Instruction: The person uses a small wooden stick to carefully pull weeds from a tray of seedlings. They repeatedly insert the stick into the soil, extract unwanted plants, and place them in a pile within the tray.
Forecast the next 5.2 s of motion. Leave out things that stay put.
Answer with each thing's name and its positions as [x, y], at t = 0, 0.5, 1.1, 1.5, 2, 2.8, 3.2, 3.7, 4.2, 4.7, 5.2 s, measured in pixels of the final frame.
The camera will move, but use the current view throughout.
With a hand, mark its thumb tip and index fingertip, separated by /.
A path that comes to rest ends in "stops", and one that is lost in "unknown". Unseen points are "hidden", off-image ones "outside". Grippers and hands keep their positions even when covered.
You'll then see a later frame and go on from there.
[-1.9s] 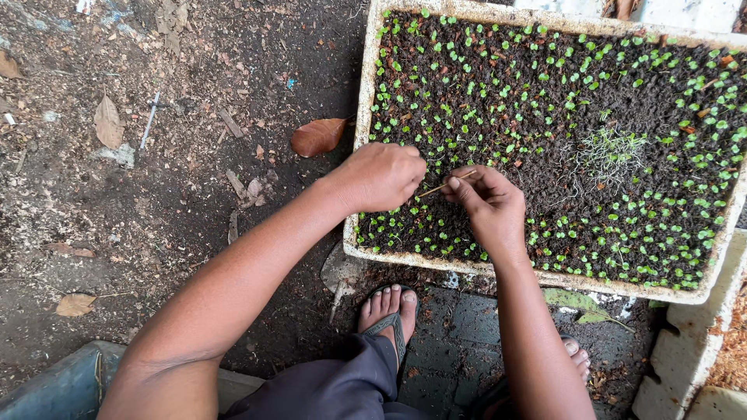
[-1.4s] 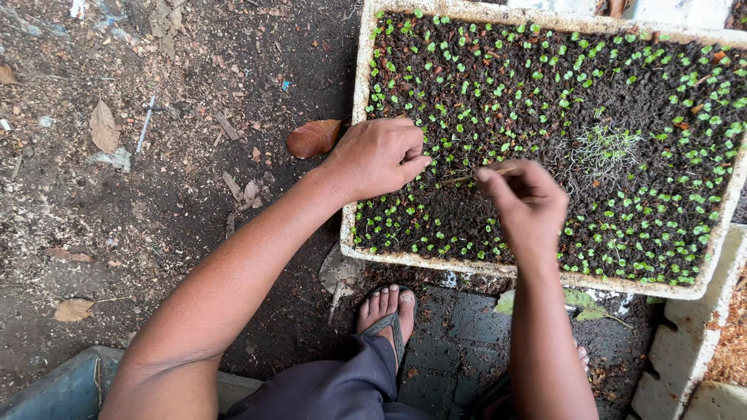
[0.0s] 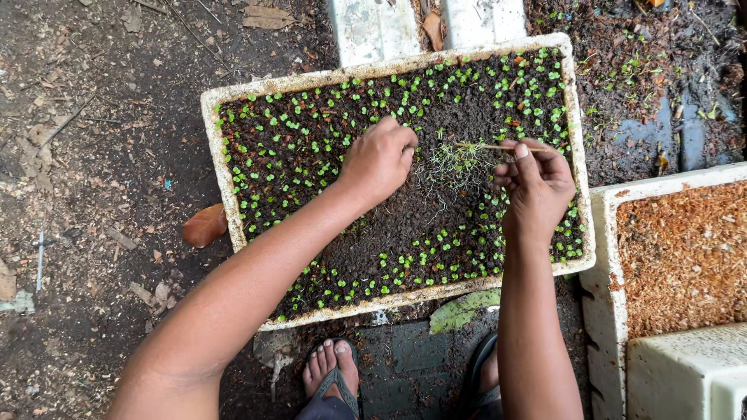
thin wooden stick: [511, 148] [522, 178] [486, 176] [514, 175] [520, 179] [524, 182] [528, 180] [528, 200] [512, 165] [518, 171] [535, 167]
tiny green sprout with thin root: hidden hidden hidden hidden hidden hidden [461, 150] [464, 155] [468, 154] [444, 138] [485, 167]
left hand: [405, 149]/[414, 148] [413, 190]/[416, 198] [401, 160]/[415, 161] [410, 171]/[417, 174] [443, 170]/[444, 169] [437, 169]/[438, 161] [450, 148]/[451, 147] [453, 156]/[456, 154] [459, 155]/[463, 153] [431, 148]/[439, 142] [473, 181]/[479, 159]
right hand: [522, 145]/[523, 141] [544, 174]/[543, 173] [506, 173]/[506, 170] [537, 174]/[537, 169] [543, 177]/[543, 174] [547, 178]/[546, 175] [553, 178]/[553, 175] [551, 171]/[545, 163] [479, 160]/[483, 153] [488, 168]/[491, 162] [500, 167]/[501, 163]

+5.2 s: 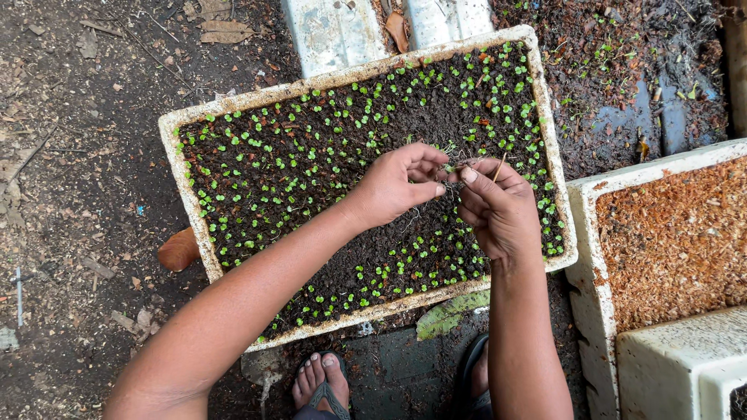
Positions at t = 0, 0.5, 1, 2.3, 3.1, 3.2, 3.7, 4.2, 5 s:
thin wooden stick: [498, 170] [514, 172] [469, 197] [318, 245] [338, 232] [339, 232] [350, 263] [320, 249] [313, 249]
tiny green sprout with thin root: [451, 173] [417, 171] [427, 185] hidden hidden hidden [274, 258] [291, 246] hidden
left hand: [440, 187]/[445, 164] [410, 174]/[413, 166] [424, 186]/[421, 177] [288, 248]/[295, 247] [287, 255]/[286, 259] [289, 253]/[289, 258] [257, 250]/[265, 255] [260, 278]/[283, 252] [280, 261]/[304, 233]
right hand: [464, 172]/[464, 169] [476, 169]/[476, 162] [435, 181]/[441, 174] [281, 275]/[290, 220] [328, 242]/[320, 243] [331, 239]/[321, 240] [347, 296]/[342, 287] [326, 247]/[320, 232] [317, 246]/[317, 237]

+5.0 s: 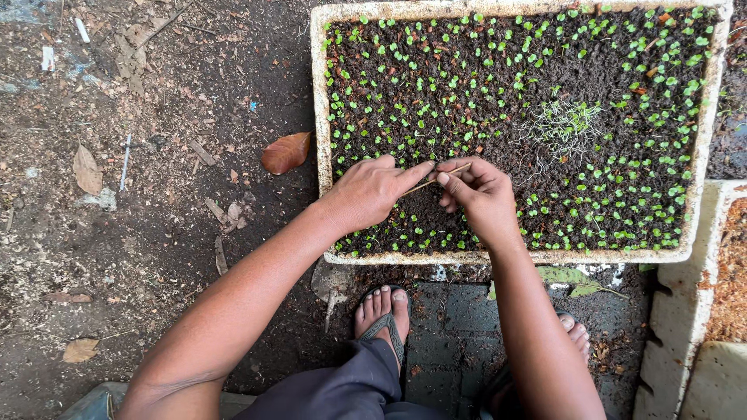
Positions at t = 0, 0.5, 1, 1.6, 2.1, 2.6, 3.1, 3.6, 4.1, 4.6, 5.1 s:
thin wooden stick: [434, 180] [434, 180] [430, 183] [586, 152] [703, 130] [690, 99] [663, 106] [692, 130] [623, 152] [552, 186] [496, 199]
tiny green sprout with thin root: hidden hidden hidden hidden hidden hidden hidden [573, 105] [570, 158] [511, 191] [469, 209]
left hand: [398, 183]/[432, 161] [401, 185]/[429, 169] [371, 127]/[390, 100] [409, 95]/[412, 97] [510, 84]/[495, 109] [539, 128]/[543, 117] [536, 109]/[536, 102] [560, 105]/[566, 103] [551, 160]/[558, 155] [491, 193]/[493, 193] [455, 211]/[459, 209]
right hand: [441, 177]/[442, 169] [433, 180]/[431, 173] [426, 185]/[430, 179] [563, 284]/[554, 268] [486, 293]/[487, 277] [712, 96]/[711, 89] [688, 98]/[682, 93] [715, 104]/[697, 98] [587, 162]/[580, 150] [531, 203]/[526, 194] [487, 216]/[483, 213]

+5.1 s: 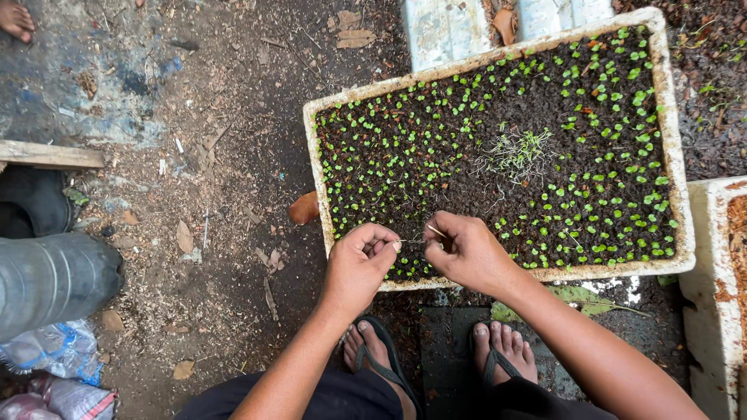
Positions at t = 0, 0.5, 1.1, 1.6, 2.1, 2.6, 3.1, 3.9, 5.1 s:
thin wooden stick: [437, 231] hidden hidden hidden [417, 216] [417, 214] [410, 219] [562, 153] [528, 164]
tiny green sprout with thin root: [410, 241] [383, 234] [369, 225] [383, 235] [391, 229] hidden hidden hidden hidden
left hand: [395, 245]/[397, 243] [368, 235]/[374, 230] [358, 228]/[362, 224] [373, 230]/[381, 228] [383, 228]/[388, 227] [384, 225]/[388, 226] [385, 229]/[391, 226] [394, 202]/[396, 196] [480, 187]/[485, 170]
right hand: [430, 246]/[427, 243] [421, 306]/[421, 313] [421, 343]/[421, 346] [428, 226]/[419, 242] [425, 213]/[419, 206] [425, 210]/[420, 205] [418, 219]/[413, 216] [582, 149]/[582, 144] [542, 154]/[541, 151]

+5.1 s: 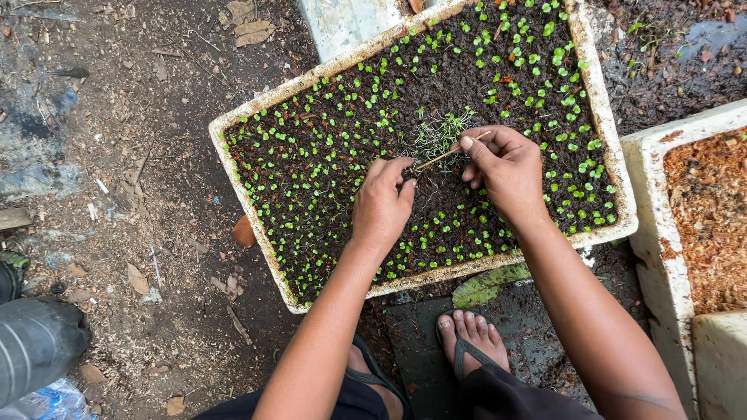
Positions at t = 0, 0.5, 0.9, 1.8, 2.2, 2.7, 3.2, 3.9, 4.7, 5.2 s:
thin wooden stick: [452, 152] [463, 146] hidden hidden [447, 195] [363, 278] [363, 290] [362, 305] [377, 269] [379, 262]
tiny green sprout with thin root: hidden [413, 170] [416, 161] [393, 164] [333, 240] [325, 289] [328, 296] [336, 284] [314, 250] [315, 254]
left hand: [409, 184]/[411, 164] [398, 179]/[406, 172] [406, 166]/[406, 160] [375, 166]/[378, 160] [311, 247]/[315, 239] [309, 296]/[313, 288] [314, 299]/[319, 292] [325, 290]/[328, 281] [305, 255]/[306, 249] [305, 258]/[306, 253]
right hand: [463, 138]/[463, 134] [478, 132]/[477, 128] [552, 113]/[538, 102] [433, 159]/[428, 145] [416, 207]/[409, 191] [347, 299]/[342, 285] [343, 301]/[342, 298] [358, 338]/[365, 332] [388, 261]/[376, 255] [383, 256]/[380, 250]

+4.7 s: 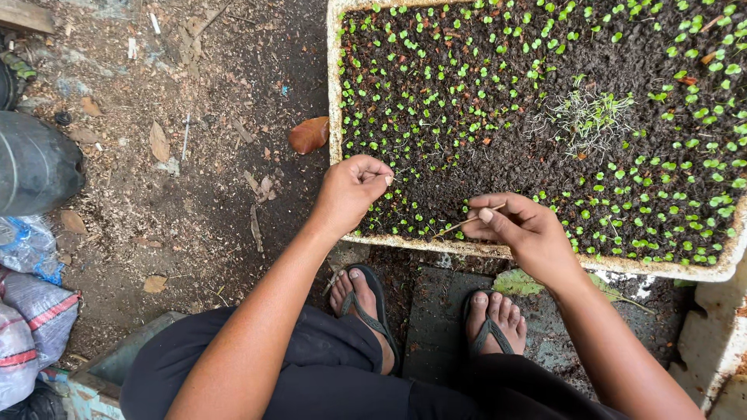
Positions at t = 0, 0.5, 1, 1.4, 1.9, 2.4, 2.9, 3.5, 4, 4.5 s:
thin wooden stick: [467, 222] [464, 216] [480, 208] [482, 165] [464, 160] [461, 164] [465, 163] [460, 167] [464, 172] [460, 175]
tiny green sprout with thin root: [399, 178] [400, 183] [406, 183] [435, 185] hidden hidden hidden hidden hidden hidden
left hand: [388, 180]/[390, 174] [389, 183]/[391, 178] [393, 184]/[398, 180] [423, 183]/[431, 184] [421, 172]/[424, 175] [421, 172]/[421, 174] [420, 170]/[420, 172] [421, 171]/[427, 170] [413, 157]/[420, 157] [413, 159]/[418, 159]
right hand: [485, 217]/[471, 207] [475, 211]/[468, 205] [498, 193]/[484, 197] [496, 162]/[487, 150] [472, 159]/[466, 153] [470, 163]/[464, 158] [474, 164]/[468, 159] [467, 168]/[460, 164] [473, 175]/[467, 169] [466, 179]/[460, 175]

